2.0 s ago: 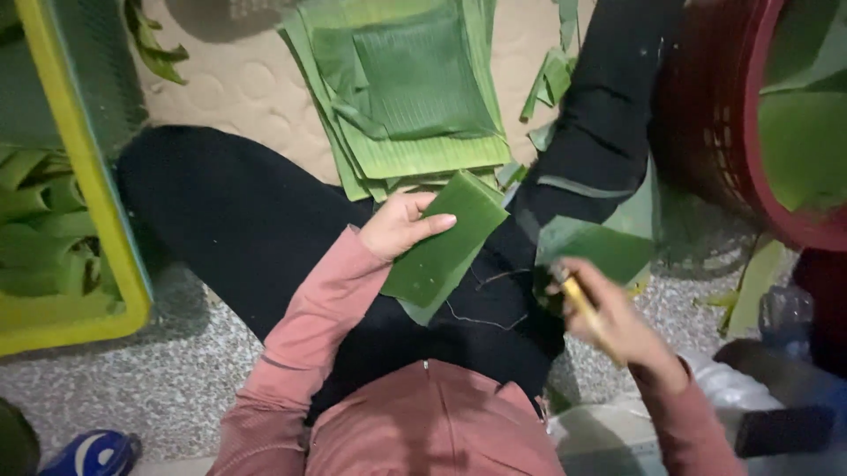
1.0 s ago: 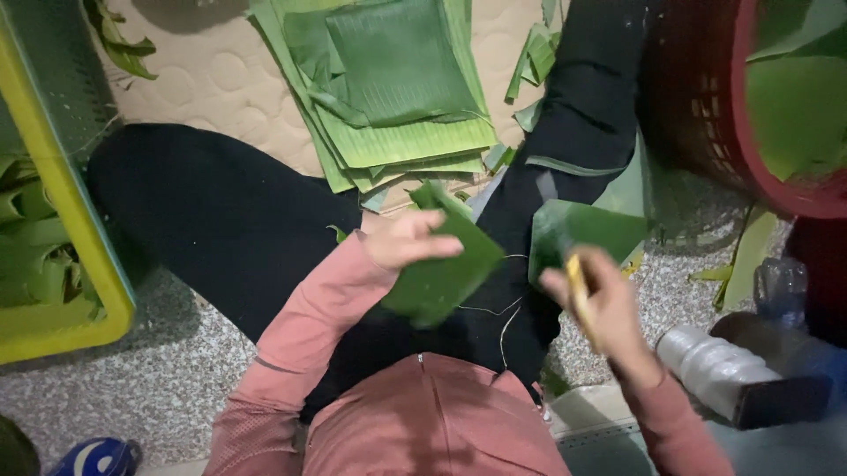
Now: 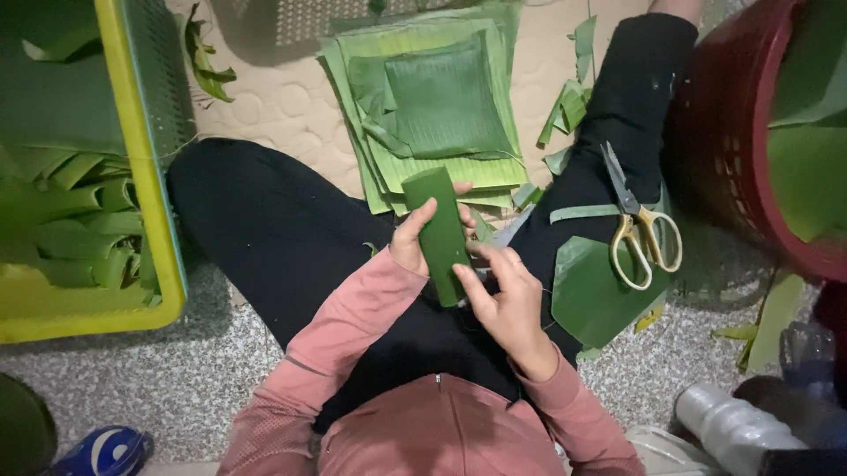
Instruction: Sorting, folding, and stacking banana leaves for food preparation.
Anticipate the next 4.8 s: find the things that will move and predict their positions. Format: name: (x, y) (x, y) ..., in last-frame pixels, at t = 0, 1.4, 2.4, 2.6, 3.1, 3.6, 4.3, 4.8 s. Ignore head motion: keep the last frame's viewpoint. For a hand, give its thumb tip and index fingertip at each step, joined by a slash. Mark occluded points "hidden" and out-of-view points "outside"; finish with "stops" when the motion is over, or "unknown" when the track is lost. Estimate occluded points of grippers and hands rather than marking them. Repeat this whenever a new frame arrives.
dark square banana leaf piece: (438, 235) (444, 112) (422, 126) (422, 126) (422, 126) (422, 126) (422, 126) hidden
large pale banana leaf sheet: hidden hidden outside (37, 100) (37, 98) (27, 70) (26, 63) (418, 95)
left hand: (432, 202)/(466, 185) (395, 112)/(362, 58) (70, 79)/(0, 45) (36, 147)/(5, 160) (18, 150)/(25, 147) (15, 125)/(13, 106) (27, 93)/outside (417, 179)/(415, 166)
right hand: (455, 268)/(466, 244) (488, 122)/(536, 63) (532, 115)/(540, 101) (522, 123)/(531, 110) (523, 128)/(533, 114) (520, 129)/(529, 115) (523, 132)/(533, 117) (547, 120)/(533, 105)

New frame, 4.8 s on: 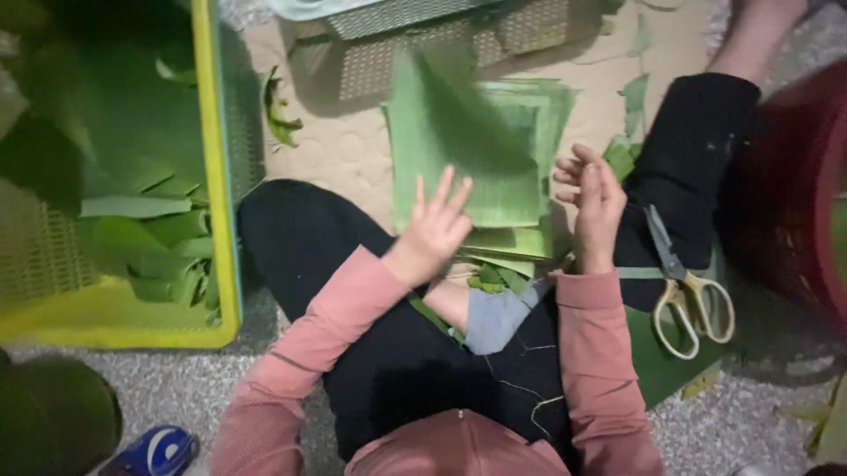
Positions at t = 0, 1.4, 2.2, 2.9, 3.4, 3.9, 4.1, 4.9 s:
ribbed banana leaf piece: hidden outside (475, 162) (486, 154) (484, 155) (485, 154) (483, 149) (598, 109)
small triangular banana leaf piece: hidden hidden hidden hidden (523, 323) (552, 333) (534, 296) (460, 271)
left hand: (460, 216)/(459, 204) (509, 271)/(516, 251) (395, 204)/(382, 195) (426, 219)/(419, 223) (496, 340)/(498, 335) (519, 342)/(527, 331) (526, 329)/(525, 318) (471, 282)/(470, 268)
right hand: (589, 165)/(577, 150) outside (513, 199)/(533, 191) (443, 202)/(462, 177) (437, 212)/(456, 176) (448, 223)/(452, 181) (449, 219)/(452, 180) (629, 168)/(621, 136)

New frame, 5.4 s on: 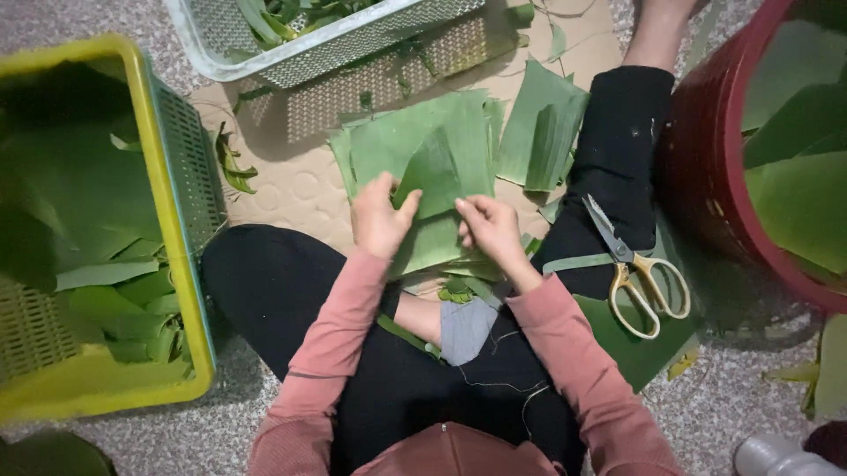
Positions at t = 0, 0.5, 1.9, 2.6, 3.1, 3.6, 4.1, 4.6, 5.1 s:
small triangular banana leaf piece: (430, 176) (451, 166) (455, 169) (441, 174) (397, 146) stops
rectangular dark banana leaf piece: hidden hidden (832, 112) (817, 44) (473, 235) (398, 193) (393, 195) (435, 192) (480, 184)
small dark banana leaf piece: hidden hidden hidden hidden hidden hidden hidden (322, 207) (434, 279)
left hand: (417, 193)/(403, 188) (421, 225)/(444, 194) (434, 216)/(442, 194) (414, 208)/(419, 187) (395, 194)/(414, 173) (326, 244)/(322, 224) (324, 217)/(315, 219) (288, 206)/(279, 210) (412, 284)/(417, 273)
right hand: (461, 206)/(460, 211) (469, 323)/(456, 323) (790, 99)/outside outside (493, 213)/(520, 243) (481, 172)/(497, 179) (392, 198)/(423, 182) (388, 204)/(421, 177) (436, 240)/(412, 224)

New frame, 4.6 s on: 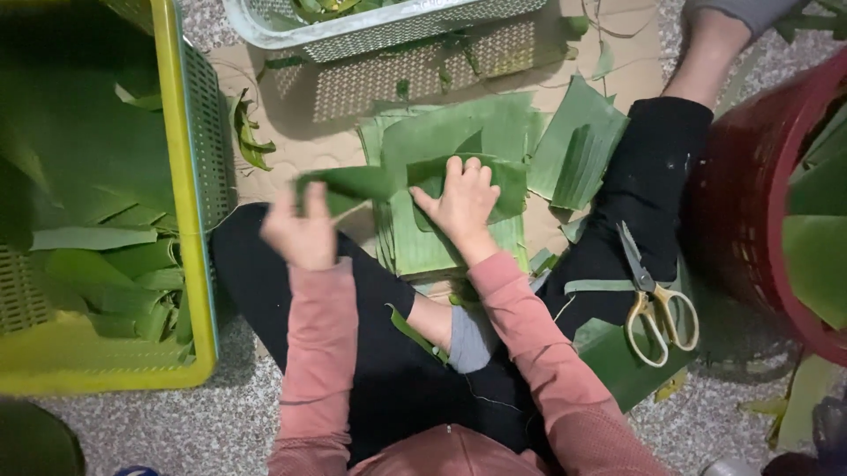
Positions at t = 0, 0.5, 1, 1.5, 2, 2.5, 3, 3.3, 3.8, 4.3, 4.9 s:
yellow-handled scissors: (651, 294) (651, 294) (651, 294) (651, 294) (651, 294) (651, 294) (651, 294) (651, 294) (651, 294) (651, 294) (653, 320)
rectangular dark banana leaf piece: (463, 189) (515, 189) stops
small dark banana leaf piece: (347, 188) (451, 279) (464, 198) (469, 190) (470, 182) stops
tapered banana leaf piece: hidden hidden hidden hidden hidden hidden (839, 223) outside (598, 263) (519, 282) (552, 260)
left hand: (319, 183)/(308, 186) (430, 281)/(436, 270) (414, 206)/(408, 180) (443, 206)/(444, 185) (456, 237)/(461, 216) (456, 239)/(461, 218) (454, 240)/(459, 217) (453, 236)/(457, 214) (545, 387)/(541, 264) (498, 278)/(496, 259) (515, 264)/(544, 257)
right hand: (414, 194)/(453, 172) (474, 243)/(447, 222) (502, 199)/(501, 199) (489, 222)/(498, 210) (781, 224)/outside (817, 195)/outside outside outside (605, 320)/(642, 280) (575, 321)/(565, 296) (619, 361)/(641, 343)

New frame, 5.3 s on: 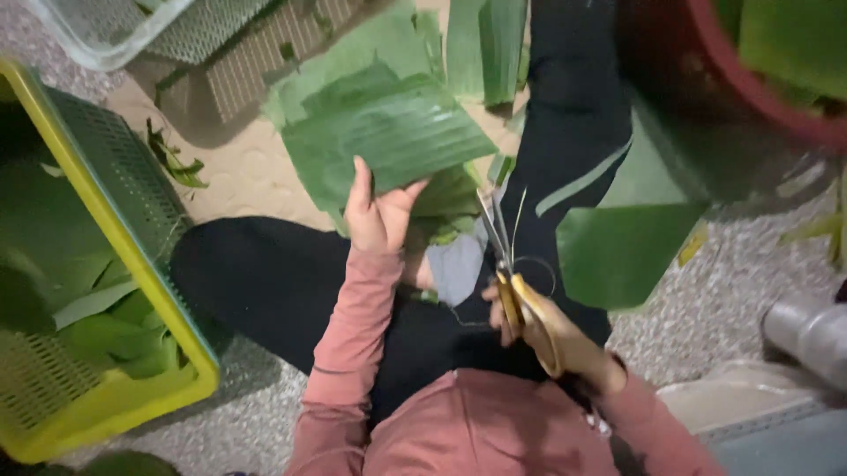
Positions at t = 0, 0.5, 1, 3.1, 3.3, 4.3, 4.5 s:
yellow-handled scissors: (510, 280) (509, 272) (524, 263) (611, 208) stops
ribbed banana leaf piece: (486, 50) (486, 50) (486, 50) (486, 50) (486, 50) (464, 9) (400, 8)
tapered banana leaf piece: (384, 143) (399, 151) (435, 163) (449, 195) (457, 150) (370, 117) (289, 158)
left hand: (357, 158)/(379, 134) (369, 166)/(393, 143) (415, 184)/(426, 163) (470, 220)/(450, 205) (311, 159)/(338, 138) (380, 159)/(379, 144) (384, 165)/(364, 119)
right hand: (515, 323)/(488, 288) (508, 314)/(491, 281) (516, 297)/(501, 278) (491, 220)/(492, 208) (495, 150)/(509, 124) (482, 51)/outside (419, 86)/(424, 53)

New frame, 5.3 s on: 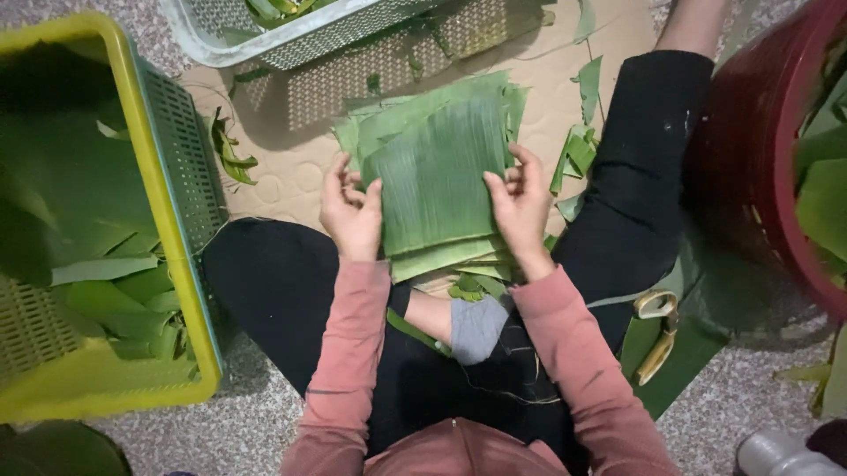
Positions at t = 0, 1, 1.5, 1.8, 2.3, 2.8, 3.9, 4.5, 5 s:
large pale banana leaf sheet: (73, 172) (73, 172) (68, 144) (68, 146) (100, 147) (427, 160) stops
glossy green banana leaf piece: hidden hidden hidden hidden hidden hidden outside (507, 253) (492, 232)
left hand: (380, 187)/(348, 159) (110, 205)/(94, 234) (113, 191)/(98, 203) (95, 153)/(77, 171) (276, 205)/(257, 196) (468, 259)/(469, 210) (489, 265)/(479, 211) (472, 254)/(452, 247) (466, 253)/(458, 209)
right hand: (490, 176)/(514, 149) (500, 173)/(512, 154) (510, 172)/(523, 155) (510, 174)/(521, 157) (521, 171)/(525, 157) (499, 180)/(511, 162) outside (562, 251)/(523, 260) (565, 237)/(568, 226)

